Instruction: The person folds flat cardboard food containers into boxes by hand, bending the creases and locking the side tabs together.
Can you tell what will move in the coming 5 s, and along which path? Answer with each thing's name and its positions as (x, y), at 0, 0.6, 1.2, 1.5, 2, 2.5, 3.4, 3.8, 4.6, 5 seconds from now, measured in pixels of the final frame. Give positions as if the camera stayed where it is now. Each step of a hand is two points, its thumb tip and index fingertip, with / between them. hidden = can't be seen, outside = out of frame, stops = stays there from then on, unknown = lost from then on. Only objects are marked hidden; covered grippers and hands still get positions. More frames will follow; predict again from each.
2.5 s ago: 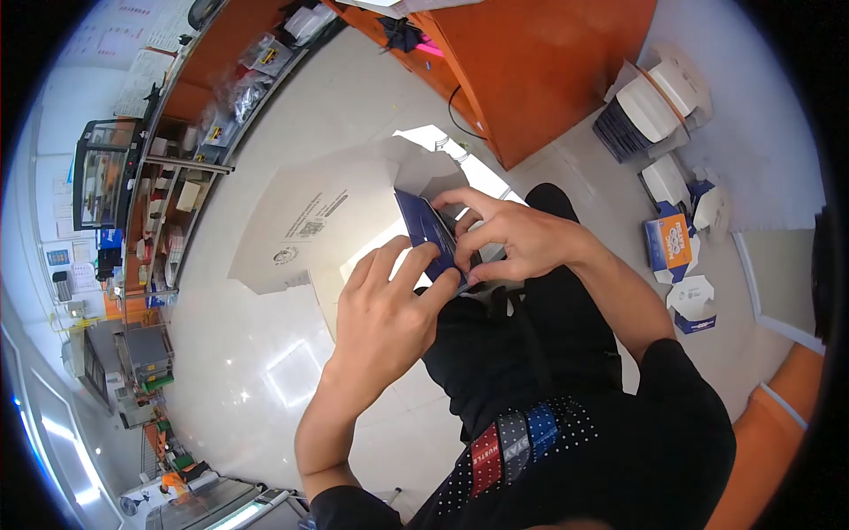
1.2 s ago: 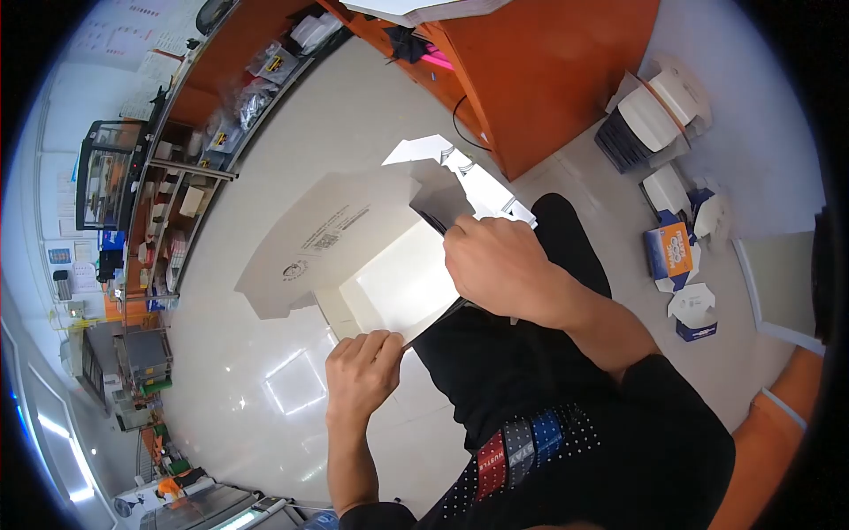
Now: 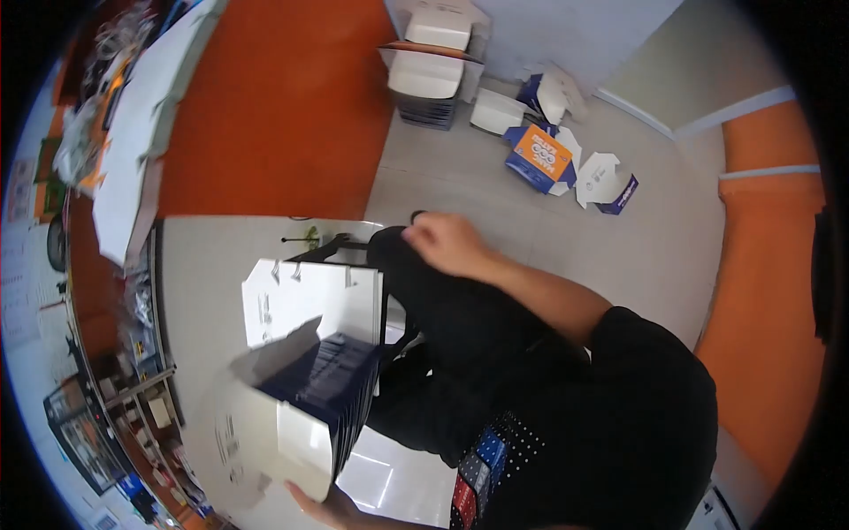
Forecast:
blue and orange cardboard food box: (541, 156) (541, 156) (516, 151) (410, 200) (310, 460) (265, 409) (253, 427) (256, 421) (269, 416) (280, 420)
left hand: (286, 483)/(277, 466) (287, 448)/(284, 439) (292, 500)/(274, 496) (395, 418)/(347, 418) (282, 506)/(274, 484) (224, 484)/(231, 458) (272, 438)/(268, 433) (274, 442)/(278, 431) (303, 431)/(305, 415) (265, 430)/(264, 414)
right hand: (413, 239)/(422, 242) (557, 176)/(574, 194) (523, 161)/(521, 155) (467, 282)/(448, 246) outside (311, 440)/(264, 436) (299, 408)/(227, 377) (289, 388)/(269, 377) (306, 390)/(281, 378) (280, 379)/(269, 375)

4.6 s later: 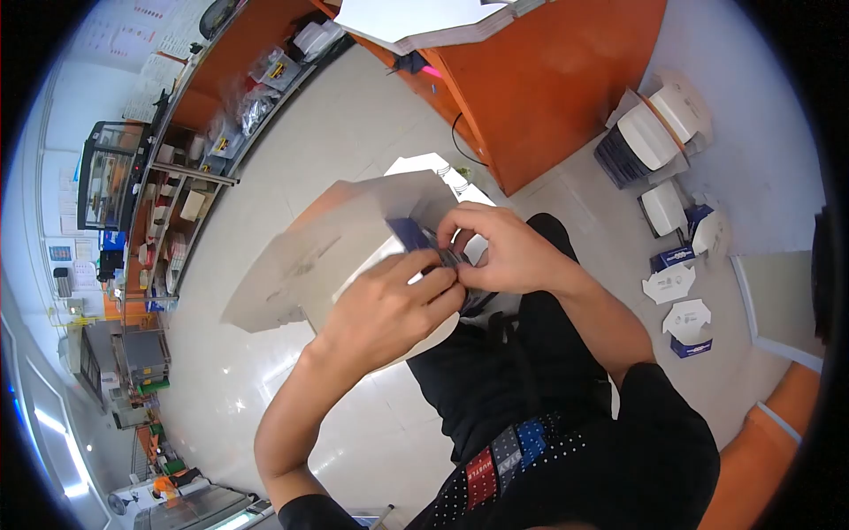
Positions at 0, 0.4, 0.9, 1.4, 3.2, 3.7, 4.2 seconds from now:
blue and orange cardboard food box: (365, 272) (369, 284) (368, 280) (376, 276) (358, 237) (358, 237) hidden
blue and orange cardboard food box: (670, 276) (670, 276) (670, 276) (670, 276) hidden (433, 177) (382, 223)
left hand: (431, 306)/(450, 293) (393, 277)/(416, 262) (408, 267)/(428, 257) (332, 322)/(307, 307) unknown
right hand: (460, 274)/(448, 247) (444, 247)/(439, 235) (433, 230)/(437, 223) (440, 257)/(456, 258) unknown

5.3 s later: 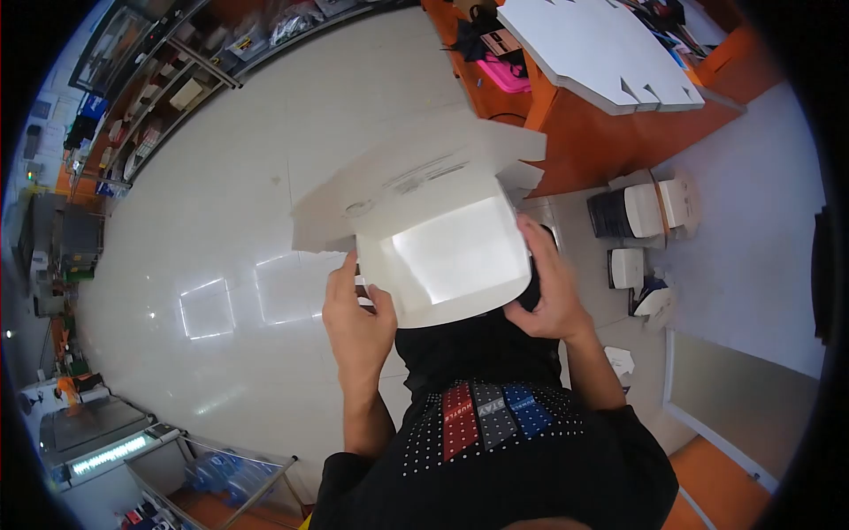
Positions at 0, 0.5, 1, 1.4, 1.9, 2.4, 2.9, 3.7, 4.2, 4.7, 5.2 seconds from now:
blue and orange cardboard food box: (435, 238) (448, 227) (450, 227) (451, 242) (459, 239) (450, 238) (449, 238) (425, 237) stops
blue and orange cardboard food box: (626, 268) (626, 268) (626, 268) (626, 268) (626, 268) (626, 268) (626, 268) (626, 268) (626, 268) (615, 307) (591, 255)
left hand: (371, 287)/(354, 250) (502, 240)/(531, 235) (492, 245)/(515, 245) (496, 261)/(513, 263) (490, 240)/(510, 233) (492, 235)/(503, 234) (379, 251)/(364, 233) (363, 273)/(331, 237) (409, 324)/(384, 311) (478, 327)/(474, 315) (537, 348)/(572, 344)
right hand: (507, 299)/(516, 222) (501, 292)/(517, 220) (518, 269)/(512, 221) (516, 265)/(515, 231) (517, 240)/(521, 217) (511, 228)/(514, 221) (508, 249)/(518, 248) (592, 282)/(587, 285) (625, 284)/(630, 283) (645, 334)/(645, 330) (740, 238)/(749, 235)

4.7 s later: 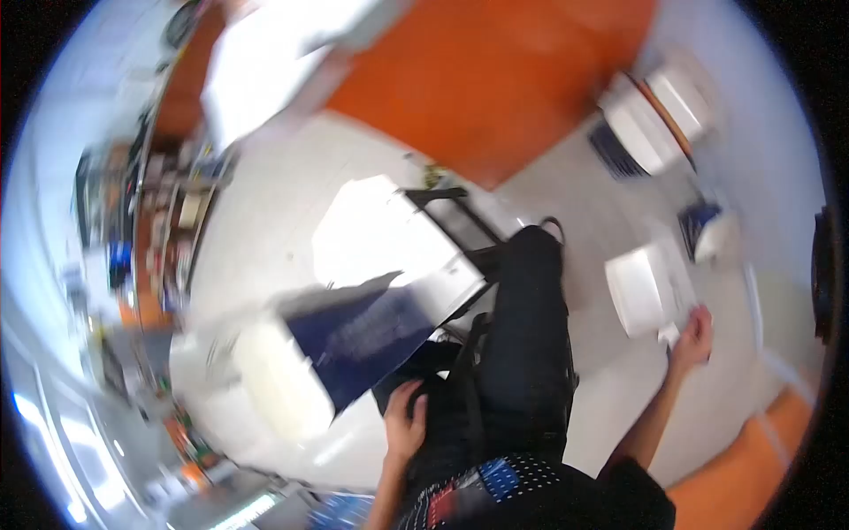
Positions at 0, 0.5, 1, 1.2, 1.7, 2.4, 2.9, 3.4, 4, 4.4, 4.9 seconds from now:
blue and orange cardboard food box: (647, 289) (365, 400) (256, 382) (258, 392) (244, 384) (255, 389) (260, 393) (262, 396) (261, 409) (278, 374) (252, 387)
left hand: (422, 398)/(419, 384) (324, 493)/(319, 510) (283, 435)/(278, 438) (291, 443)/(277, 438) (289, 444)/(277, 436) (317, 437)/(309, 431) (269, 387)/(275, 376) (284, 389)/(290, 387) (243, 404)/(222, 393) (244, 384)/(238, 369) (355, 347)/(345, 338)

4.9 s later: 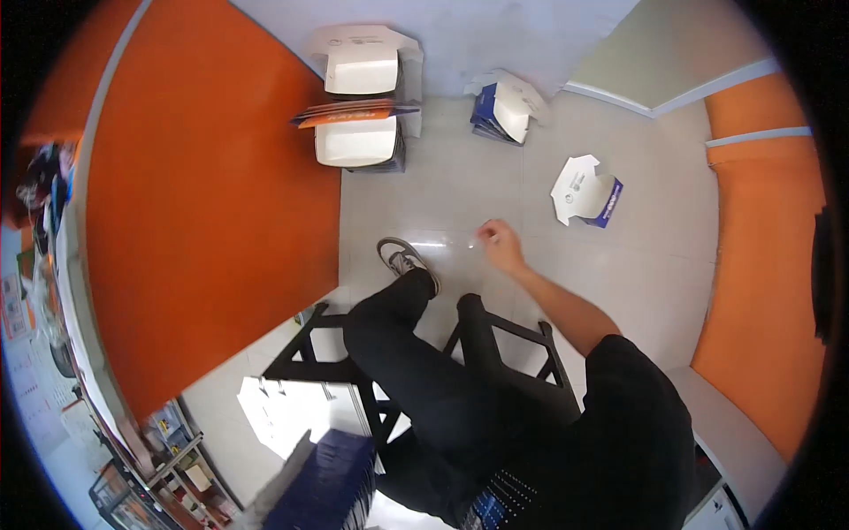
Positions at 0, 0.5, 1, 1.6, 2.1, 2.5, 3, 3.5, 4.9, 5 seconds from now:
blue and orange cardboard food box: (507, 110) (500, 104) (486, 219) outside outside outside outside outside outside outside
left hand: (330, 496)/(324, 493) (403, 482)/(407, 487) (419, 478)/(402, 480) outside outside outside outside outside outside outside
right hand: (480, 233)/(479, 232) (477, 129)/(480, 128) (484, 265)/(495, 252) outside outside outside outside outside outside outside

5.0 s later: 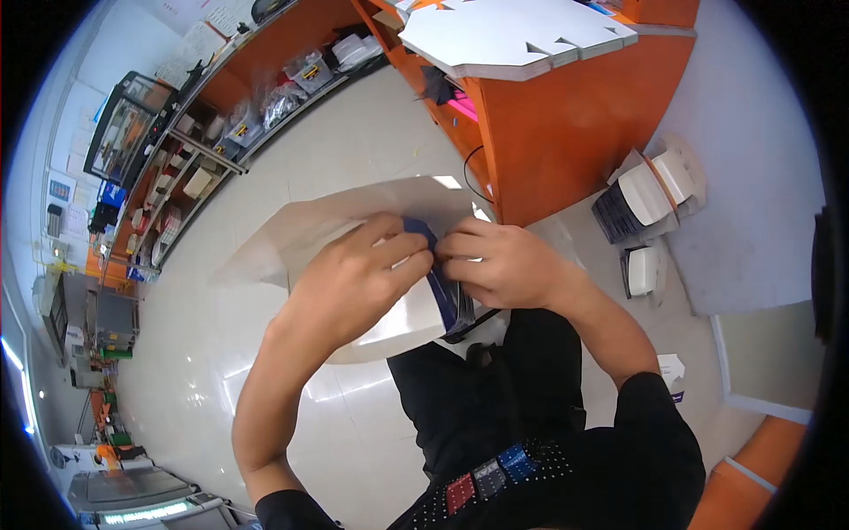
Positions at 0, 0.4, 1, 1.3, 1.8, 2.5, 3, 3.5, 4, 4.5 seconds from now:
blue and orange cardboard food box: (371, 272) (364, 277) (378, 269) (387, 280) (384, 272) hidden hidden (336, 332) (336, 332) hidden
blue and orange cardboard food box: (643, 270) (643, 270) (643, 270) (643, 270) (643, 270) (643, 270) (643, 269) (662, 257) (341, 314) (295, 276)
left hand: (396, 272)/(415, 258) (402, 283)/(407, 275) (319, 279)/(299, 257) (304, 324)/(293, 299) (306, 318)/(290, 289) (393, 368)/(392, 365) (365, 389)/(356, 385) (436, 373)/(413, 370) (279, 373)/(274, 311) (251, 293)/(244, 264)
right hand: (464, 282)/(454, 275) (454, 283)/(447, 273) (469, 269)/(429, 246) (460, 266)/(429, 256) (472, 275)/(451, 248) (608, 305)/(612, 298) (623, 269)/(628, 265) (668, 266)/(682, 260) (394, 417)/(349, 400) (403, 331)/(358, 322)

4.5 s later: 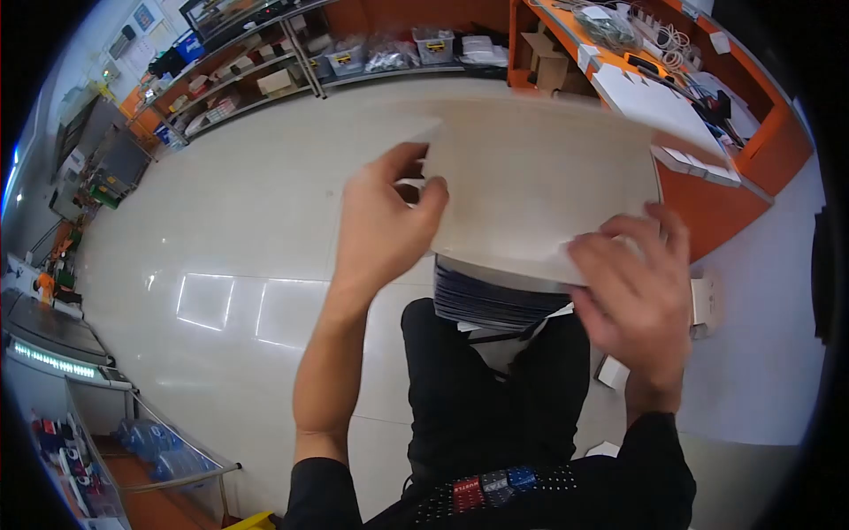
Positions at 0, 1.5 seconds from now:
blue and orange cardboard food box: (544, 192) (561, 208)
left hand: (437, 180)/(430, 151) (566, 291)/(598, 276)
right hand: (588, 289)/(582, 261) (559, 300)/(589, 254)

